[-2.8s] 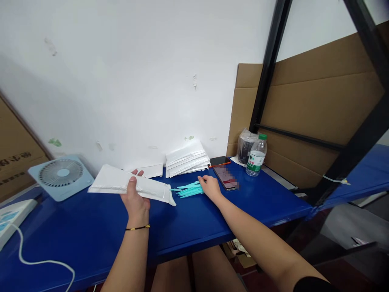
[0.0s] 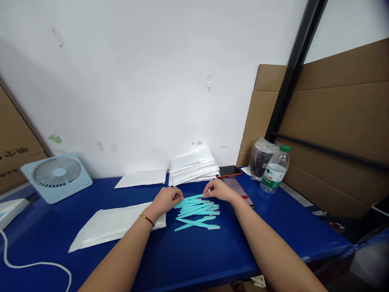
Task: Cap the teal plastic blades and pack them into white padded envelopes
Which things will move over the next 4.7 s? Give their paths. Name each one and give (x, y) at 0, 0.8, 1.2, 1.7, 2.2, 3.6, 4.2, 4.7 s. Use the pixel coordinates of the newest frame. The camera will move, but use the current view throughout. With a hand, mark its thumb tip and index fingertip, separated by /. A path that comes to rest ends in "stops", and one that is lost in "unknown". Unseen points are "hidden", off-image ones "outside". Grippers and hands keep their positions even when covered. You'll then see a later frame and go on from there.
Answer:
left hand: (183, 199)/(182, 202) (181, 201)/(178, 203) (184, 192)/(182, 191) unknown
right hand: (204, 198)/(204, 196) (201, 201)/(204, 199) (204, 191)/(205, 191) (198, 201)/(200, 198) (202, 195)/(203, 195) (207, 203)/(209, 201) (227, 180)/(222, 177) (216, 187)/(213, 186)

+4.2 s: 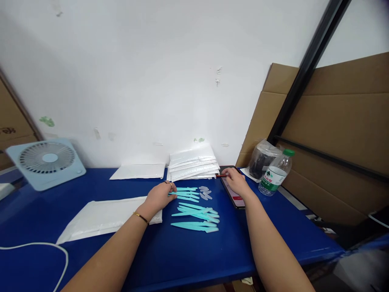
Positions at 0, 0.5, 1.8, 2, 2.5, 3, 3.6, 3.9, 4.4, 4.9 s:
teal plastic blade: (194, 224) (194, 224) (194, 224) (194, 224) (194, 224) (194, 224) (194, 224) (194, 224) (197, 224) (191, 209)
teal plastic blade: hidden hidden hidden hidden (199, 217) (199, 217) (199, 217) (193, 209) (189, 199) hidden
teal plastic blade: hidden hidden hidden hidden (192, 214) (191, 204) (185, 196) hidden hidden hidden
teal plastic blade: hidden hidden (199, 213) (195, 213) (182, 193) hidden hidden hidden hidden hidden
left hand: (176, 196)/(175, 195) (183, 208)/(181, 209) (185, 207)/(184, 204) (186, 210)/(183, 211) (177, 196)/(175, 194) (181, 202)/(179, 203) (183, 201)/(180, 197) (186, 208)/(183, 208) (190, 220)/(188, 215) (188, 213)/(185, 212)
right hand: (227, 179)/(222, 176) (216, 185)/(213, 184) (211, 207)/(211, 203) (214, 218)/(214, 212) (211, 194)/(213, 193) (209, 208)/(211, 206) (210, 194)/(211, 194) (213, 215)/(212, 210) (211, 198)/(211, 197) (205, 209)/(206, 205)

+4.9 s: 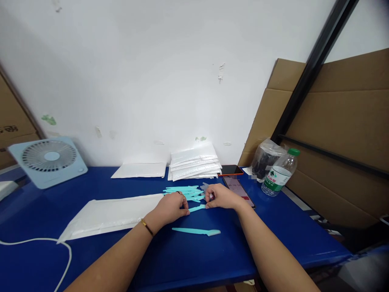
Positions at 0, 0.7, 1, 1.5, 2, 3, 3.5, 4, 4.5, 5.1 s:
teal plastic blade: (196, 231) (199, 227) (191, 210) (196, 215) (195, 220) stops
clear plastic cap: hidden (214, 228) (210, 211) (220, 222) stops
left hand: (189, 212)/(186, 212) (193, 228)/(189, 225) (186, 212)/(182, 212) (200, 224)/(197, 198) (177, 190)/(177, 190) (178, 188)/(178, 190) (179, 189)/(181, 188) (179, 191)/(182, 194) (183, 196)/(183, 195) (180, 196)/(177, 197)
right hand: (207, 209)/(208, 205) (212, 208)/(211, 206) (213, 215)/(215, 213) (210, 184)/(207, 184) (210, 185)/(209, 186) (204, 186)/(203, 186) (206, 183)/(204, 183) (203, 190)/(200, 190) (206, 190)/(203, 190) (209, 194)/(207, 193)

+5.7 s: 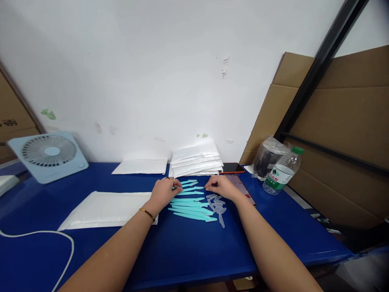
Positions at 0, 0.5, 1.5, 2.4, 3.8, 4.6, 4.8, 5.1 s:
clear plastic cap: hidden hidden hidden hidden hidden hidden (220, 201) (215, 195)
left hand: (181, 189)/(180, 190) (189, 201)/(188, 199) (189, 198)/(190, 189) (184, 194)/(184, 197) (184, 196)/(181, 197) (187, 193)/(184, 193) (189, 203)/(187, 201) (188, 198)/(185, 201)
right hand: (207, 190)/(205, 189) (211, 193)/(209, 193) (207, 190)/(206, 189) (202, 196)/(202, 196) (210, 196)/(208, 199) (207, 190)/(206, 191) (222, 200)/(220, 196) (217, 197)/(217, 195)

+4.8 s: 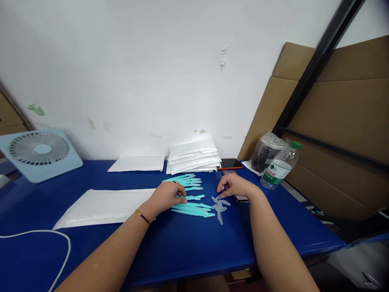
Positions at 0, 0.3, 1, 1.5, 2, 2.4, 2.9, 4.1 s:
teal plastic blade: (191, 197) (190, 196) (186, 182) (185, 183) (185, 183) (184, 187) hidden hidden
clear plastic cap: (218, 197) (214, 191) (203, 178) (197, 181) (195, 181) hidden hidden hidden
left hand: (187, 200)/(185, 197) (186, 194)/(183, 197) (181, 182)/(178, 187) (181, 183)/(178, 187) (181, 182)/(178, 187) (180, 190)/(179, 187) (183, 197)/(181, 197) (188, 199)/(187, 196)
right hand: (220, 196)/(218, 191) (216, 193)/(215, 191) (208, 179)/(203, 179) (205, 182)/(197, 181) (203, 183)/(196, 183) (217, 200)/(217, 197) (204, 200)/(204, 198) (217, 198)/(213, 194)

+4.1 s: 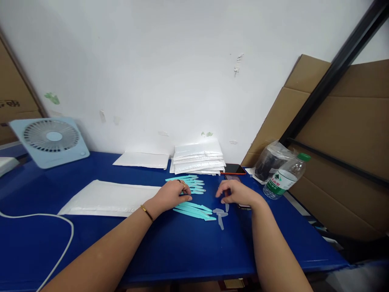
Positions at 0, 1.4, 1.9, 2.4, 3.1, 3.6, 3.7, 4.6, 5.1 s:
teal plastic blade: (196, 206) (196, 184) (194, 183) hidden hidden hidden hidden hidden hidden
teal plastic blade: hidden (192, 205) (192, 205) (194, 206) (192, 197) (193, 194) hidden hidden hidden
teal plastic blade: hidden (191, 211) (191, 211) (191, 211) (191, 211) (191, 211) (192, 211) (192, 199) (195, 196)
clear plastic cap: hidden hidden hidden hidden (223, 214) (223, 214) (220, 214) (201, 199) hidden
clear plastic cap: hidden (219, 211) (219, 211) (220, 211) (204, 199) hidden hidden hidden hidden
clear plastic cap: (227, 207) (210, 177) (207, 179) hidden hidden hidden hidden hidden hidden
left hand: (190, 200)/(189, 197) (191, 185)/(189, 192) (189, 183)/(186, 189) (188, 199)/(188, 196) (186, 197)/(186, 198) (189, 196)/(188, 195) (189, 203)/(188, 201) (189, 199)/(185, 199) (192, 211)/(192, 209)
right hand: (220, 202)/(216, 198) (215, 176)/(213, 175) (210, 179)/(207, 178) (220, 209)/(218, 205) (208, 201)/(207, 199) (217, 205)/(214, 201) (223, 214)/(220, 207) (203, 201)/(203, 201) (224, 222)/(218, 216)

